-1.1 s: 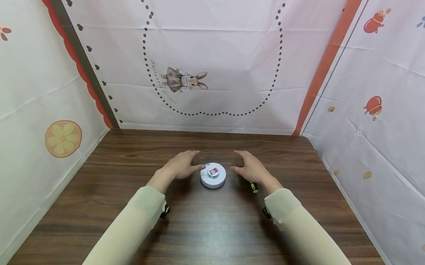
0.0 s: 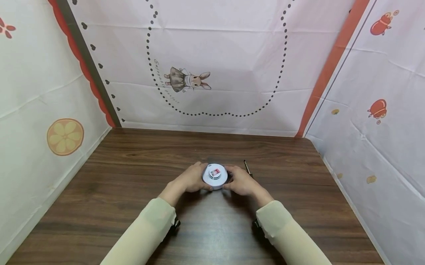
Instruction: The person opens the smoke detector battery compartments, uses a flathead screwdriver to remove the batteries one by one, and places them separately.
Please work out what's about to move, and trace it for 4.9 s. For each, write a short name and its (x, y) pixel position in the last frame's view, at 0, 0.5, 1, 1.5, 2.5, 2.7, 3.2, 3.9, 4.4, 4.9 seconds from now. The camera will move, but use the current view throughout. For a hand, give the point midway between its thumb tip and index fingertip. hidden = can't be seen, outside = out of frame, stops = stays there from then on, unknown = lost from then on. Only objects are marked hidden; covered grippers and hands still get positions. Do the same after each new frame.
round white smoke detector: (215, 176) (216, 176) (215, 176) (216, 174) (215, 169) (215, 170) (215, 167) stops
left hand: (208, 177) (209, 178) (210, 179) (211, 176) (210, 172) (209, 171) (208, 169) stops
right hand: (220, 177) (219, 179) (218, 179) (219, 177) (219, 173) (219, 172) (219, 169) (220, 165) (219, 164) (218, 167)

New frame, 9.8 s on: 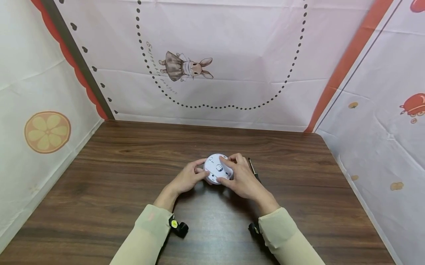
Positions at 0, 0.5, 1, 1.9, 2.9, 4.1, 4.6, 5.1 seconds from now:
round white smoke detector: (218, 169) (218, 169) (217, 169) (216, 167) (214, 160) stops
white battery cover plate: (219, 168) (219, 167) (219, 163) (222, 157) (239, 154) (231, 170) stops
right hand: (216, 168) (217, 168) (218, 170) (221, 167) (235, 158) (229, 176) stops

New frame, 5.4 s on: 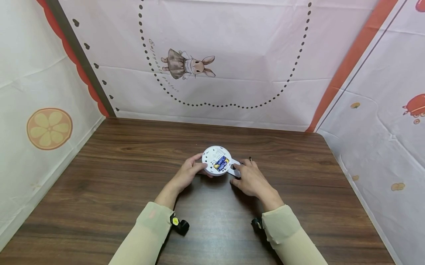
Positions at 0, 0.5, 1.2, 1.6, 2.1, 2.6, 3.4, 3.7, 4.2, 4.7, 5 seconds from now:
round white smoke detector: (216, 160) (216, 161) (216, 162) (215, 163) (212, 162) (210, 160) (209, 157) stops
black and yellow screwdriver: hidden hidden hidden hidden hidden (257, 178) (257, 178) (258, 178) (257, 177) (256, 165) (251, 160)
right hand: (230, 172) (227, 168) (222, 168) (221, 165) (228, 162) (249, 157) (254, 179) (255, 181) (256, 180) (254, 168) (249, 163)

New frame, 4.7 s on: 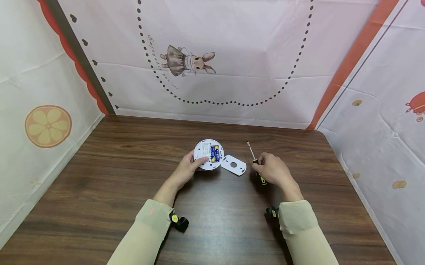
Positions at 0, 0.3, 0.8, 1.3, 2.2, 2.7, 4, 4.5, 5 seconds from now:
round white smoke detector: (209, 155) (208, 153) (207, 152) (206, 152) (206, 151) (206, 152) (203, 150) (201, 149) (198, 147)
black and yellow screwdriver: (256, 163) (252, 158) (245, 159) (239, 160) (235, 162) (234, 162) (230, 164) (228, 163) (227, 161)
left hand: (204, 155) (204, 154) (203, 153) (202, 152) (203, 153) (202, 153) (202, 154) (200, 151) (198, 149)
right hand: (254, 166) (250, 162) (244, 162) (238, 163) (231, 165) (230, 165) (227, 168) (225, 167) (223, 164)

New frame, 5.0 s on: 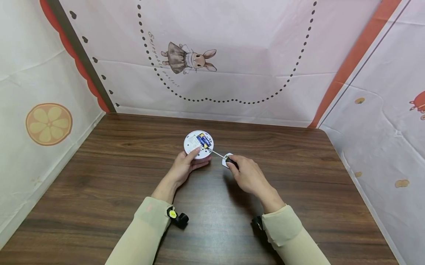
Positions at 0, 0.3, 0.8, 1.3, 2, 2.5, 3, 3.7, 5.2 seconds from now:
black and yellow screwdriver: (228, 160) (227, 159) (226, 159) (225, 158) (224, 158) (225, 159) (232, 154) (241, 153) (253, 162)
right hand: (224, 162) (223, 162) (222, 160) (221, 159) (219, 161) (221, 161) (228, 155) (240, 154) (252, 164)

